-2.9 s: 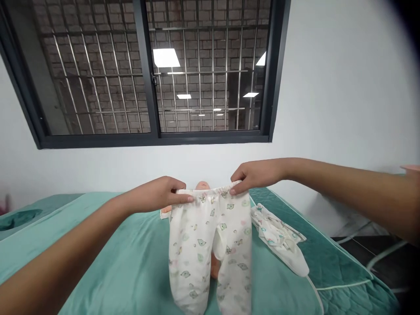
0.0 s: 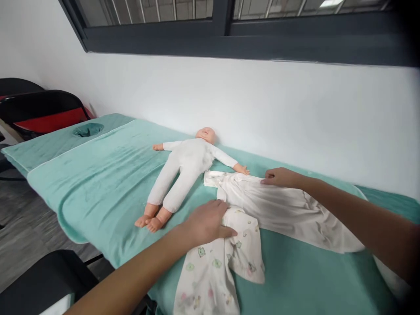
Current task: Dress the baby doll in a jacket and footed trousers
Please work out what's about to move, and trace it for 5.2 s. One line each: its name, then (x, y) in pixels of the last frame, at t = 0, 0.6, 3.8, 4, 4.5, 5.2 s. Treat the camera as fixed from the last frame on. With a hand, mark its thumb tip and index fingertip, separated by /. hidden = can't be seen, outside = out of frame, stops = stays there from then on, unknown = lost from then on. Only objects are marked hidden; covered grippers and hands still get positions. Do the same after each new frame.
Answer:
cream footed trousers with green print: (220, 254) outside outside stops
cream baby jacket with green print: (282, 208) hidden outside stops
white footed trousers with teal print: outside outside outside outside (351, 295) (302, 285)
left hand: (236, 225)/(227, 207) (318, 286)/(330, 275) outside outside (321, 305)/(299, 262) (279, 276)/(263, 247)
right hand: (262, 181)/(272, 182) outside/(391, 313) outside outside outside/(379, 287) (317, 277)/(304, 266)

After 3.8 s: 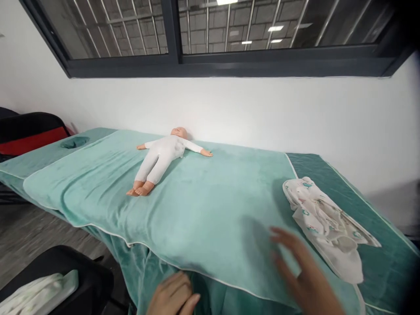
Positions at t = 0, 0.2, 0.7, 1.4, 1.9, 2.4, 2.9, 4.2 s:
white baby jacket with teal print: (325, 234) (325, 234) (240, 197) (217, 198) (234, 200) (230, 189) (231, 182) (240, 183)
white footed trousers with teal print: (328, 217) (328, 217) (235, 184) (213, 186) (233, 190) (236, 187) (252, 185) hidden
left hand: (201, 288)/(201, 297) (228, 235)/(228, 242) (227, 196)/(225, 187) (209, 190)/(206, 184) (219, 195)/(217, 185) (215, 192)/(219, 196) (206, 190)/(207, 194) (234, 208)/(229, 188)
right hand: (283, 242)/(281, 227) (310, 205)/(322, 195) (250, 187)/(252, 181) (225, 184)/(224, 185) (248, 181)/(246, 183) (223, 203)/(225, 192) (260, 162)/(255, 158) unknown

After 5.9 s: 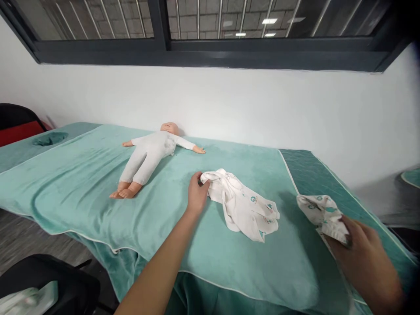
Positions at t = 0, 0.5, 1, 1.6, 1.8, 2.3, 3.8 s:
white baby jacket with teal print: (241, 206) (242, 207) (224, 197) (241, 179) (240, 184) (241, 188) (225, 198)
white footed trousers with teal print: (325, 217) (333, 233) stops
left hand: (210, 179)/(203, 172) (221, 172)/(220, 172) (228, 141)/(237, 139) (196, 150)/(204, 142) (205, 148)/(210, 141) (196, 156)/(196, 148) (217, 173)/(213, 162)
right hand: (323, 229)/(331, 212) (271, 217)/(278, 190) (250, 153)/(239, 151) (304, 173)/(282, 164) (303, 169)/(284, 156) (304, 171)/(287, 162) (230, 179)/(238, 167)

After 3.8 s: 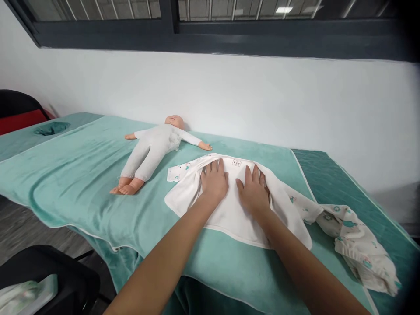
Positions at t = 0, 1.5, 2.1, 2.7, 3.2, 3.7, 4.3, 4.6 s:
white baby jacket with teal print: (233, 199) (231, 188) stops
left hand: (226, 172)/(221, 160) (220, 208)/(215, 194) (181, 182)/(179, 172) (180, 173)/(177, 164) (175, 175)/(178, 171) stops
right hand: (239, 179)/(248, 167) (238, 214)/(241, 196) (245, 256)/(248, 228) (245, 255)/(248, 227) (258, 242)/(258, 220) (278, 181)/(279, 183) (293, 182)/(293, 179) (295, 188)/(300, 186)

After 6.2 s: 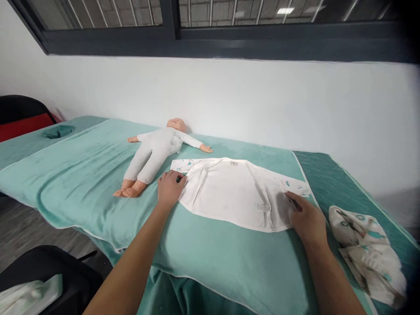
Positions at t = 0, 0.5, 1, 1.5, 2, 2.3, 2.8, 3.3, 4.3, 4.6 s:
left hand: (185, 177)/(183, 180) (183, 175)/(181, 178) (214, 191)/(215, 189) (218, 210)/(223, 207) (181, 198)/(175, 191) (198, 201)/(202, 194) (202, 202)/(206, 200) (206, 204)/(211, 201) (213, 208)/(220, 207) (212, 208)/(219, 206)
right hand: (296, 210)/(285, 194) (297, 215)/(287, 199) (223, 175)/(222, 169) (227, 173)/(228, 174) (213, 170)/(212, 160) (206, 182)/(206, 172) (206, 172)/(211, 163) (209, 180)/(215, 168) (250, 183)/(250, 173) (252, 189)/(253, 178)

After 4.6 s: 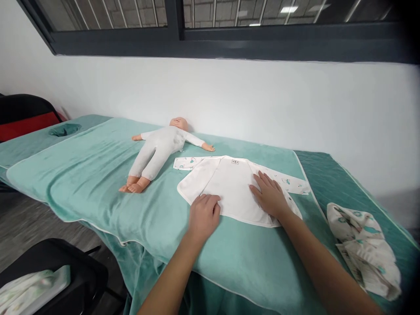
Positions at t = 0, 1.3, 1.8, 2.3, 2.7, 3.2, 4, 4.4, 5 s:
white baby jacket with teal print: (234, 190) (227, 195) (227, 195) (227, 195) (227, 195) (212, 196) (219, 192) stops
baby doll with white cloth body: (165, 142) (162, 143) (179, 142) (236, 170) (240, 173) (241, 179) (255, 185) (253, 186) (251, 182)
left hand: (214, 203)/(220, 202) (146, 150)/(147, 153) (170, 147)/(176, 153) (229, 174)/(233, 173) (223, 170)/(228, 176) (208, 168)/(208, 166) (195, 159)/(194, 160) (202, 160)/(202, 163) (201, 163)/(200, 163)
right hand: (253, 186)/(254, 176) (182, 131)/(193, 129) (189, 124)/(199, 125) (244, 143)/(253, 142) (231, 144)/(232, 141) (205, 159)/(207, 155) (212, 163)/(220, 163) (212, 164)/(219, 163) (229, 158)/(231, 154)

